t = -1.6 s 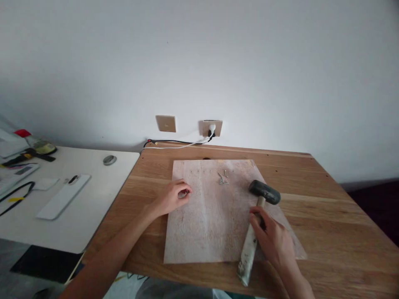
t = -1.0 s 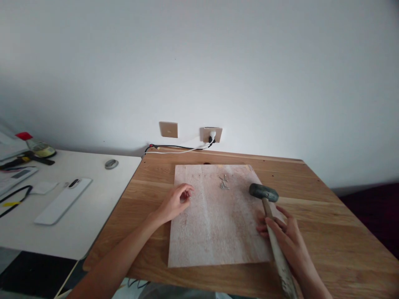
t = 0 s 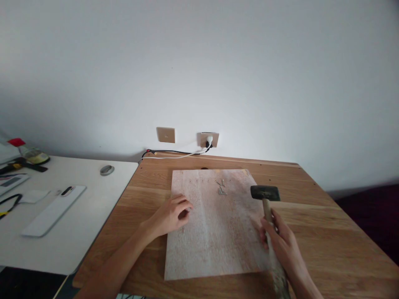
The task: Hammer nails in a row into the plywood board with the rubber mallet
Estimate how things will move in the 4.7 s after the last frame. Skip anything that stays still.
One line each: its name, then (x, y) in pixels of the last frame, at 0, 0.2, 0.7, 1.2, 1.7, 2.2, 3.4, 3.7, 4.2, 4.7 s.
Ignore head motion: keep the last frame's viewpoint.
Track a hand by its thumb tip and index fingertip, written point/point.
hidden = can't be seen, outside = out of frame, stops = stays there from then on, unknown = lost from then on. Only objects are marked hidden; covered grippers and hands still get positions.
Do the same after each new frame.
rubber mallet with wooden handle: (270, 223) (269, 219) (269, 221) (267, 221) (266, 221) (266, 221) (265, 222) (262, 226) (267, 224) (265, 201)
small metal nail: (190, 210) (190, 205) (190, 202) (188, 198) (187, 198) (187, 198) (189, 200) (188, 197) stops
left hand: (186, 212)/(191, 213) (188, 206)/(192, 206) (184, 205)/(193, 202) (185, 199)/(190, 199) (185, 197)/(185, 199) (185, 198)/(187, 199) (187, 202)/(189, 203) (187, 198)/(189, 199) stops
right hand: (259, 217)/(261, 215) (259, 213)/(261, 207) (260, 214)/(261, 214) (258, 215)/(261, 207) (259, 215)/(261, 206) (259, 214)/(261, 207) (258, 212)/(268, 203) (258, 217)/(260, 205) (260, 216)/(257, 212) (260, 198)/(260, 191)

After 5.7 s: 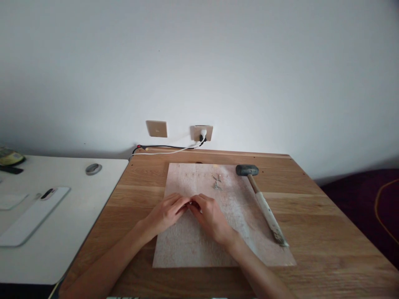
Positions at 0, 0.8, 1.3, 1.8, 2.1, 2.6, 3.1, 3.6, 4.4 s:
small metal nail: (190, 203) (195, 199) (185, 201) (183, 200) (182, 200) (181, 198) (182, 197) (185, 197) (194, 197)
left hand: (186, 206)/(191, 203) (177, 192)/(180, 186) (177, 193)/(180, 186) (173, 190)/(179, 186) (174, 192)/(179, 186) (175, 193)/(179, 187) stops
right hand: (191, 203)/(187, 207) (198, 199)/(193, 202) (187, 199)/(184, 204) (184, 199)/(184, 206) (185, 200)/(184, 207) (186, 203)/(185, 207) (187, 202)/(188, 206) (190, 202)/(191, 206) (200, 202)/(201, 206)

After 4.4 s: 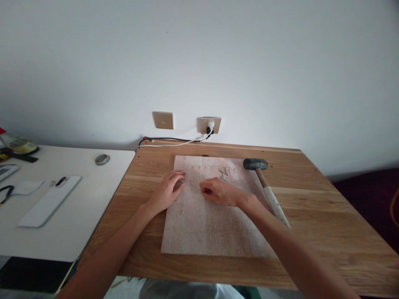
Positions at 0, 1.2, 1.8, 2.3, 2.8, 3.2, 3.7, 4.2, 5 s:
small metal nail: (201, 189) (222, 187) (226, 187) (231, 187) (236, 187) (241, 187) (245, 188) (247, 187) (250, 187)
right hand: (206, 194)/(207, 198) (229, 194)/(232, 197) (232, 195)/(235, 197) (236, 195)/(239, 199) (240, 195)/(243, 199) (246, 195)/(249, 199) (251, 195)/(254, 199) (255, 195)/(257, 200) (258, 195)/(261, 200)

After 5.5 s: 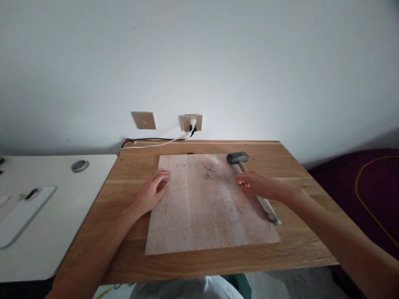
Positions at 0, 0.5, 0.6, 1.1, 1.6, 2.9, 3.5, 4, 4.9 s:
rubber mallet with wooden handle: (250, 181) (250, 181) (250, 181) (250, 181) (250, 181) (210, 207) stops
small metal nail: (236, 179) (202, 216) (195, 217) (181, 194) (173, 187) (175, 190) stops
left hand: (167, 183)/(169, 181) (189, 213)/(192, 201) (193, 223)/(199, 213) (177, 197)/(183, 194) (172, 187)/(173, 187) (174, 190)/(174, 191) stops
right hand: (244, 184)/(244, 190) (206, 213)/(201, 216) (197, 221)/(191, 226) (217, 209)/(211, 198) (249, 186)/(250, 186) (209, 216)/(208, 209) stops

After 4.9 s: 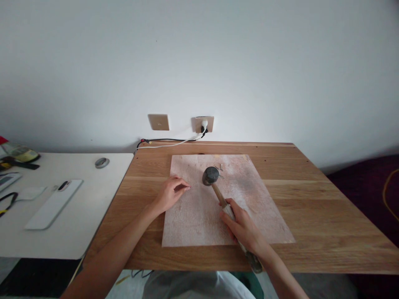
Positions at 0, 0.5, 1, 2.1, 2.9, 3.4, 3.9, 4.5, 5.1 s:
rubber mallet with wooden handle: (224, 203) (222, 203) (213, 206) (211, 207) (251, 207) stops
small metal nail: hidden hidden hidden hidden hidden (223, 170) (198, 174) (196, 185) (197, 187)
left hand: (188, 187)/(189, 189) (188, 189)/(190, 188) (188, 189)/(189, 179) (187, 189)/(188, 177) (192, 180)/(193, 177) (215, 169)/(216, 172) (197, 176)/(199, 175) (195, 186)/(195, 186) (196, 188)/(196, 188)
right hand: (221, 212)/(220, 208) (218, 206)/(217, 207) (208, 208)/(206, 208) (206, 211)/(204, 210) (245, 207)/(241, 204) stops

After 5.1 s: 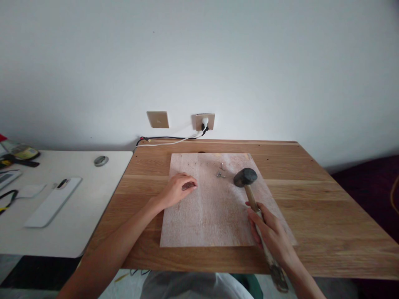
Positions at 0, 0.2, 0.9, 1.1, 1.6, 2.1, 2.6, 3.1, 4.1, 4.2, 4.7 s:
rubber mallet with wooden handle: (255, 209) (256, 210) (255, 210) (255, 210) (228, 217) (224, 215) (221, 214) (222, 214) (245, 210) (255, 209) (265, 209)
left hand: (195, 187)/(196, 187) (195, 187)/(196, 188) (195, 187)/(196, 188) (195, 188)/(196, 187) (194, 189)/(197, 183) (193, 189)/(197, 181) (191, 188)/(197, 179) (192, 189)/(200, 182) (191, 187)/(196, 176) (190, 182)/(194, 174) (204, 171)/(212, 173)
right hand: (248, 207)/(245, 205) (247, 207)/(244, 205) (247, 207)/(244, 204) (247, 207)/(244, 203) (221, 216)/(217, 211) (215, 214)/(214, 208) (214, 215)/(213, 211) (215, 219)/(213, 211) (238, 211)/(235, 205) (248, 209)/(245, 204) (255, 204)/(252, 204)

